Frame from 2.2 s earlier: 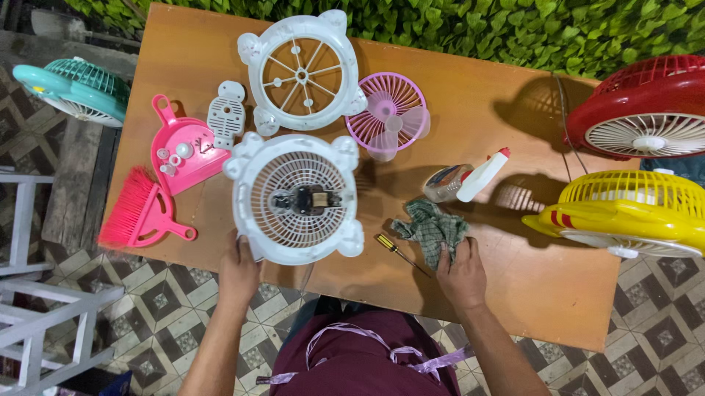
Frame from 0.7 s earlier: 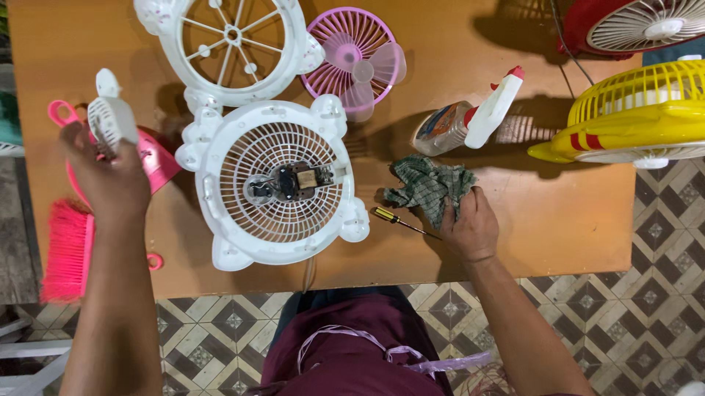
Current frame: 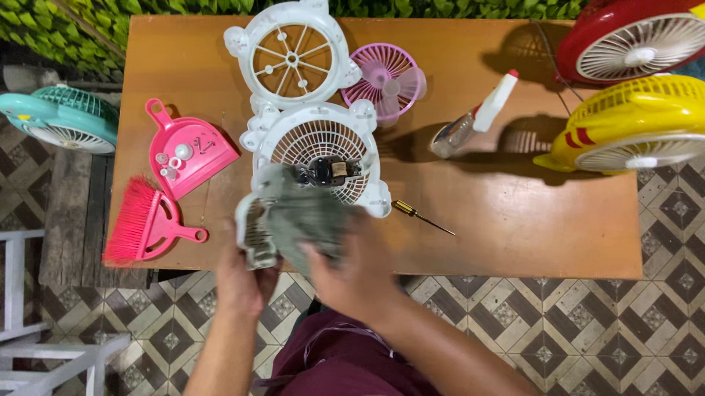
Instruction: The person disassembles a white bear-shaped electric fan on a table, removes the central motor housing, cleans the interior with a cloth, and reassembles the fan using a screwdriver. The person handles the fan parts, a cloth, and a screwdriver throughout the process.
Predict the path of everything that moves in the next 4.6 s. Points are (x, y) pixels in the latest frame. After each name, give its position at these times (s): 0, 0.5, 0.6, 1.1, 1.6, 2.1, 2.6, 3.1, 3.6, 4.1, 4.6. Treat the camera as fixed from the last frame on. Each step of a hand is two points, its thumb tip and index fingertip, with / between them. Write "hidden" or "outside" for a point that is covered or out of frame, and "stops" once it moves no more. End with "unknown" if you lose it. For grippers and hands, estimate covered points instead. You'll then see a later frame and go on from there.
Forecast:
small white slotted motor cover: (257, 229) (264, 217) (272, 233) (267, 213) (278, 207) (311, 203) (305, 218) (313, 214) (306, 218) (310, 220) (303, 236)
green checked cloth: (304, 219) (277, 204) (279, 216) (310, 181) (314, 178) (321, 260) (281, 192) (308, 249) (292, 221) (304, 259) (281, 203)
left hand: (222, 222)/(266, 207) (256, 211)/(289, 206) (248, 218)/(278, 207) (229, 208)/(264, 187) (260, 206)/(275, 187) (273, 215)/(293, 200) (272, 214)/(290, 194) (278, 213)/(296, 199) (278, 211)/(299, 198) (280, 218)/(299, 206) (274, 214)/(294, 205)
right hand: (312, 252)/(329, 220) (292, 247)/(297, 222) (293, 252)/(299, 233) (328, 210)/(344, 197) (308, 218)/(320, 195) (311, 200)/(310, 179) (317, 209)/(317, 176) (324, 205)/(324, 174) (322, 202)/(322, 165) (320, 216)/(312, 175) (319, 225)/(318, 188)

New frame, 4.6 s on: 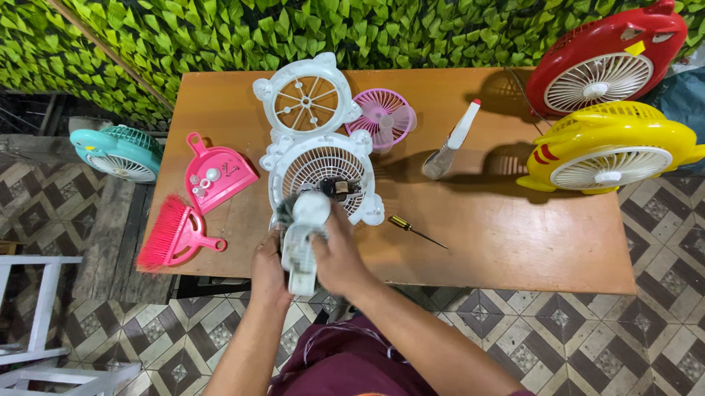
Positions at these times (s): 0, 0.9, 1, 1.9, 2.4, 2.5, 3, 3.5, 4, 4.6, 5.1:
small white slotted motor cover: (302, 244) (310, 228) (312, 224) (302, 241) (294, 258) (303, 263) (300, 262) (297, 255) (285, 253) (288, 248) (275, 249)
green checked cloth: (286, 217) (307, 277) (309, 276) (310, 293) (339, 229) (335, 220) (335, 244) (341, 224) (338, 239) (320, 241) (294, 299)
left hand: (280, 227)/(297, 220) (279, 235)/(295, 225) (279, 235)/(296, 225) (291, 245)/(284, 216) (277, 263)/(288, 247) (283, 269)/(292, 248) (283, 263)/(293, 250) (276, 252)/(307, 247) (269, 253)/(293, 242) (262, 257)/(287, 246) (251, 255)/(282, 248)
right hand: (315, 233)/(316, 201) (322, 222)/(325, 188) (324, 217)/(327, 186) (312, 266)/(309, 231) (350, 204)/(345, 204) (340, 209)/(337, 204) (309, 226)/(307, 214) (341, 203)/(331, 197) (301, 267)/(296, 238) (323, 267)/(318, 239) (302, 315)/(299, 292)

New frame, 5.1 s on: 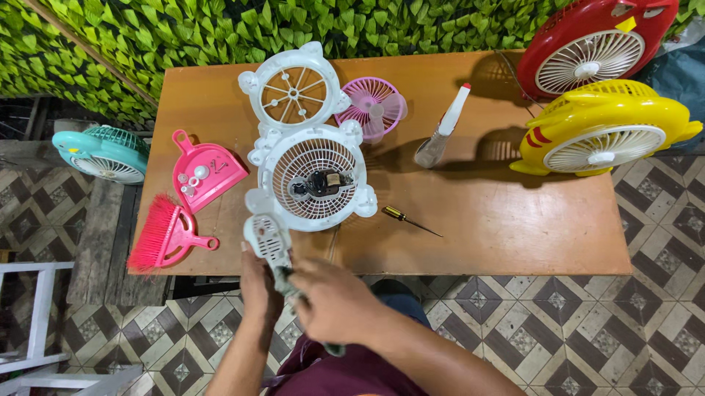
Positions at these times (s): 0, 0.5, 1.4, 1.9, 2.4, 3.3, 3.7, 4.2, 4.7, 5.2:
small white slotted motor cover: (268, 238) (251, 253) (301, 229) (330, 176) (317, 176) (318, 180) (318, 180) (313, 177) (318, 177) (313, 167)
green checked cloth: (289, 286) (449, 210) (443, 207) stops
left hand: (243, 244)/(275, 236) (230, 260)/(254, 246) (275, 243)/(300, 239) (250, 242)/(264, 235) (268, 242)/(274, 240) (264, 240)/(273, 242) (264, 240)/(273, 243) (263, 240)/(273, 242) (247, 223)/(251, 221) (296, 193)/(281, 158)
right hand: (297, 301)/(293, 278) (409, 211)/(418, 192) (312, 246)/(310, 208) (335, 204)/(340, 158) (328, 196)/(327, 160) (332, 198)/(329, 162) (332, 198)/(329, 164) (328, 195)/(323, 160) (331, 194)/(328, 160) (328, 189)/(327, 154)

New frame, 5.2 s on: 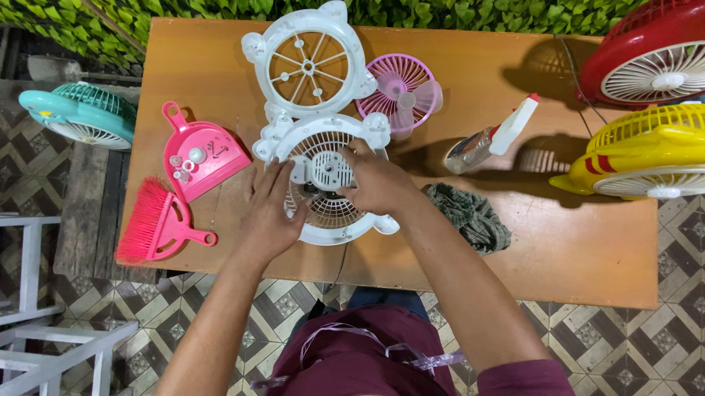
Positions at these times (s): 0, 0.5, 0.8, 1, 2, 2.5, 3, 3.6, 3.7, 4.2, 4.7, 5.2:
small white slotted motor cover: (327, 171) (333, 170) (333, 178) (333, 180) (338, 187) (339, 180) (338, 178) (342, 172) (341, 167) (326, 170) stops
left hand: (306, 203)/(289, 161) (304, 198)/(293, 160) (313, 204)/(302, 161) (323, 208)/(315, 158) (332, 208)/(324, 164) (336, 204)/(322, 163) (334, 203)/(314, 165) (348, 200)/(316, 153) (337, 200)/(309, 156) (211, 156)/(206, 148) (215, 150)/(213, 147) (208, 148)/(205, 147)
right hand: (342, 196)/(343, 152) (346, 193)/(349, 148) (348, 205)/(348, 160) (349, 206)/(347, 161) (387, 209)/(382, 194) (385, 183)/(379, 162) (404, 189)/(411, 170) (410, 219)/(415, 199) (411, 218)/(415, 197) (411, 222)/(414, 199) stops

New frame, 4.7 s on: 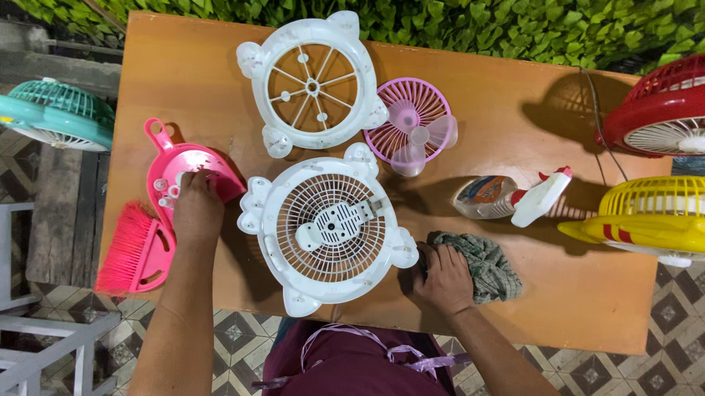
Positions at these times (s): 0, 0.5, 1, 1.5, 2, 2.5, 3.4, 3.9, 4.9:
yellow and black screwdriver: hidden hidden hidden hidden hidden (437, 256) (342, 227) (339, 227) (347, 228)
left hand: (212, 180)/(209, 175) (204, 180)/(200, 179) (163, 182)/(175, 180) (207, 178)/(198, 178) (203, 185)/(200, 190) (318, 279)/(314, 273) (292, 257)/(280, 249) (282, 265)/(276, 265) (284, 267)/(288, 271)
right hand: (416, 266)/(421, 243) (417, 267)/(421, 244) (417, 267)/(422, 244) (418, 266)/(423, 244) (420, 267)/(426, 246) (421, 257)/(417, 242) (358, 231)/(344, 224) (355, 232)/(347, 228) (361, 246)/(350, 233)

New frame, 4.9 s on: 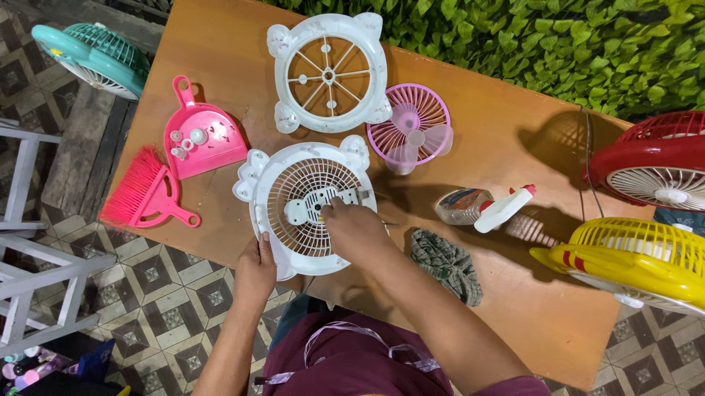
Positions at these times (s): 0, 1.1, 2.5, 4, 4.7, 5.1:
small white slotted motor cover: (315, 205) (315, 205) (330, 204) (331, 202) stops
yellow and black screwdriver: (329, 209) (344, 178) (366, 195) hidden hidden hidden
left hand: (265, 234)/(269, 240) (266, 235)/(267, 241) (311, 230)/(301, 191) (314, 226)/(305, 189) (309, 229)/(303, 192) (308, 228)/(303, 190)
right hand: (339, 228)/(331, 214) (330, 179)/(343, 167) (355, 198)/(363, 191) (322, 225)/(340, 225) (328, 221)/(332, 211) (316, 221)/(332, 219)

